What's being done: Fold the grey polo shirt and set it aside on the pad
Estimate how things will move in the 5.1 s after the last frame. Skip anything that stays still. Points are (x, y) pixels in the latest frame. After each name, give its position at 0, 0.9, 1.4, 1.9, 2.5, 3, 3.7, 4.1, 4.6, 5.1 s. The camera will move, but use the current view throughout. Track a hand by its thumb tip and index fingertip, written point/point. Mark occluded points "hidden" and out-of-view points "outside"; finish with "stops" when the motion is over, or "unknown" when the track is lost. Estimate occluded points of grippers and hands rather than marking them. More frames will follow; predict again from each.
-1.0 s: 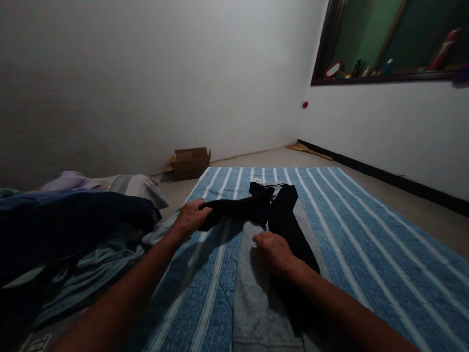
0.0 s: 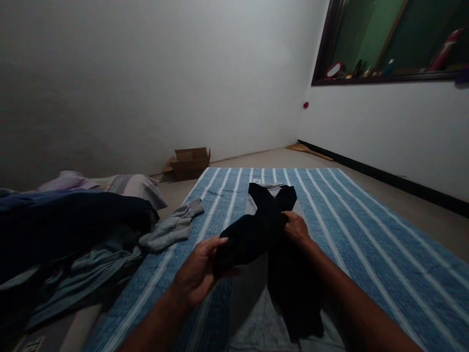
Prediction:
grey polo shirt with black sleeves: (273, 256) (274, 252) (272, 245) (272, 242) (273, 240) (273, 245) (272, 239) (273, 245) stops
left hand: (230, 249)/(234, 248) (257, 289)/(259, 292) (246, 240)/(238, 251) (266, 185)/(264, 187) (265, 187)/(264, 189) (264, 190)/(264, 192) stops
right hand: (284, 221)/(278, 216) (292, 223)/(277, 218) (281, 220)/(278, 220) (278, 217)/(278, 220) (277, 216)/(281, 218) (279, 215)/(282, 214) (285, 222)/(287, 216) (285, 223)/(289, 218) (286, 233)/(289, 215) (284, 236)/(290, 219)

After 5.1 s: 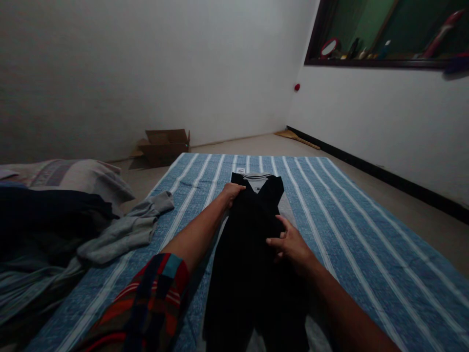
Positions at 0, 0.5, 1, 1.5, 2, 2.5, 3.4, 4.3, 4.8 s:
grey polo shirt with black sleeves: (256, 250) (257, 246) (257, 242) (256, 245) (259, 252) (265, 263) (263, 275) (263, 277) (262, 272)
left hand: (246, 185)/(247, 188) (247, 182)/(248, 187) (249, 178)/(249, 181) (248, 184)/(249, 179) (262, 207)/(258, 196) (257, 282)/(261, 256) outside/(243, 317) outside outside
right hand: (268, 240)/(275, 216) (269, 232)/(274, 217) (272, 227)/(270, 224) (273, 226)/(275, 221) (270, 233)/(269, 222) (277, 303)/(270, 275) (285, 325)/(278, 302) (294, 279)/(293, 258) (292, 250)/(294, 251)

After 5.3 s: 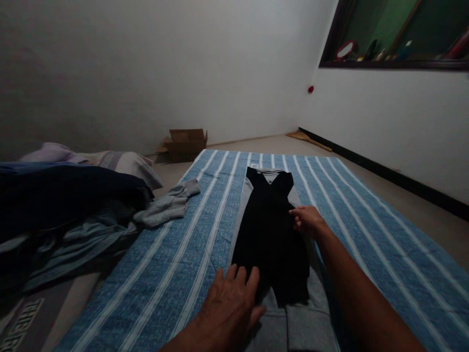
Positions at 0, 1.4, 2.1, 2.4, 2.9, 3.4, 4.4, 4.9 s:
grey polo shirt with black sleeves: (271, 242) (269, 237) (268, 230) (269, 232) (273, 239) (273, 245) (275, 250) (274, 252)
left hand: (257, 307)/(258, 273) (274, 260)/(269, 236) (270, 185)/(264, 178) (272, 192)/(268, 185) (272, 227)/(272, 212) (256, 252)/(261, 238) (248, 278)/(257, 264) (249, 279)/(258, 267)
right hand: (287, 213)/(290, 218) (267, 217)/(269, 204) (262, 223)/(267, 206) (257, 240)/(262, 215) (259, 301)/(256, 255) (263, 348)/(256, 288) (258, 351)/(249, 328) (263, 334)/(255, 313)

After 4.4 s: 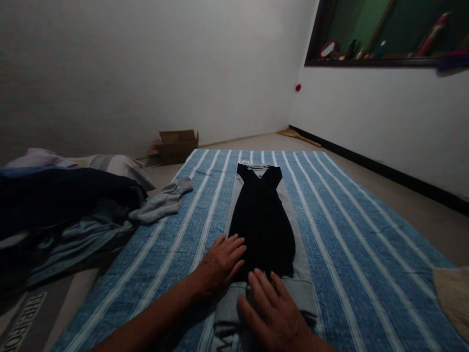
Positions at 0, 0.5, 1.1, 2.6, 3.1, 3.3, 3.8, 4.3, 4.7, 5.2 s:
grey polo shirt with black sleeves: (262, 235) (262, 237) (261, 235) (252, 186) (253, 187) (251, 189) (250, 188) (253, 187) (254, 187) (254, 182)
left hand: (239, 261)/(248, 249) (240, 262)/(248, 252) (245, 252)/(251, 248) (233, 162)/(247, 169) (240, 170)/(245, 171) (239, 173)/(244, 173) (241, 171)/(242, 167) (263, 181)/(258, 173) (263, 181)/(258, 174) (257, 196)/(258, 184)
right hand: (248, 318)/(240, 300) (253, 304)/(245, 289) (257, 297)/(249, 290) (252, 164)/(254, 164) (255, 164)/(257, 161) (254, 169)/(256, 167) (254, 170)/(257, 167) (255, 162)/(255, 164) (253, 169)/(254, 176) (259, 201)/(256, 190)

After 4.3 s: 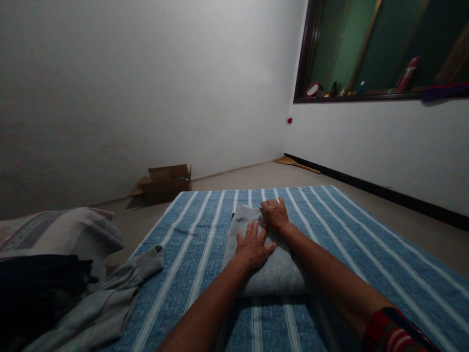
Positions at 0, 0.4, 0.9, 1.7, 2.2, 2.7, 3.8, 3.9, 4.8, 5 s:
grey polo shirt with black sleeves: (262, 252) (264, 252) (264, 252) (266, 250) (262, 228) (263, 255) outside outside outside outside
left hand: (276, 244)/(267, 228) (276, 245)/(267, 229) (272, 279)/(270, 252) (250, 269)/(257, 250) (243, 275)/(242, 256) (219, 239)/(211, 217) outside outside outside outside/(222, 343)
right hand: (262, 211)/(262, 212) (260, 222)/(261, 230) (277, 294)/(271, 271) (267, 270)/(258, 253) (276, 229)/(267, 225) (293, 279)/(277, 250) unknown

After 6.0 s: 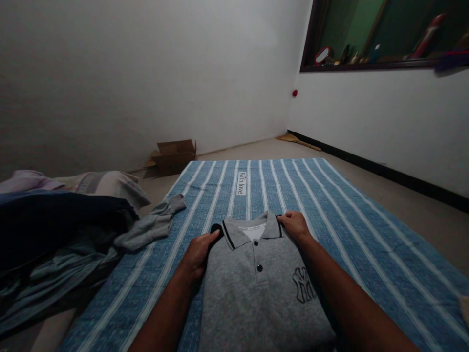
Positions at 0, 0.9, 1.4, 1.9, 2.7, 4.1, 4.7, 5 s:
grey polo shirt with black sleeves: (261, 284) (262, 284) (262, 286) (260, 292) (261, 297) (261, 302) (262, 300) (264, 298)
left hand: (223, 233)/(223, 238) (226, 237)/(224, 230) (224, 247)/(220, 254) (227, 301)/(223, 303) (228, 319)/(227, 307) (230, 335)/(236, 327) (229, 327)/(229, 320) (244, 293)/(239, 265)
right hand: (279, 216)/(284, 224) (281, 221)/(280, 229) (286, 241)/(291, 252) (302, 285)/(303, 291) (308, 296)/(306, 294) (309, 303)/(302, 310) (308, 300)/(304, 310) (306, 285)/(305, 260)

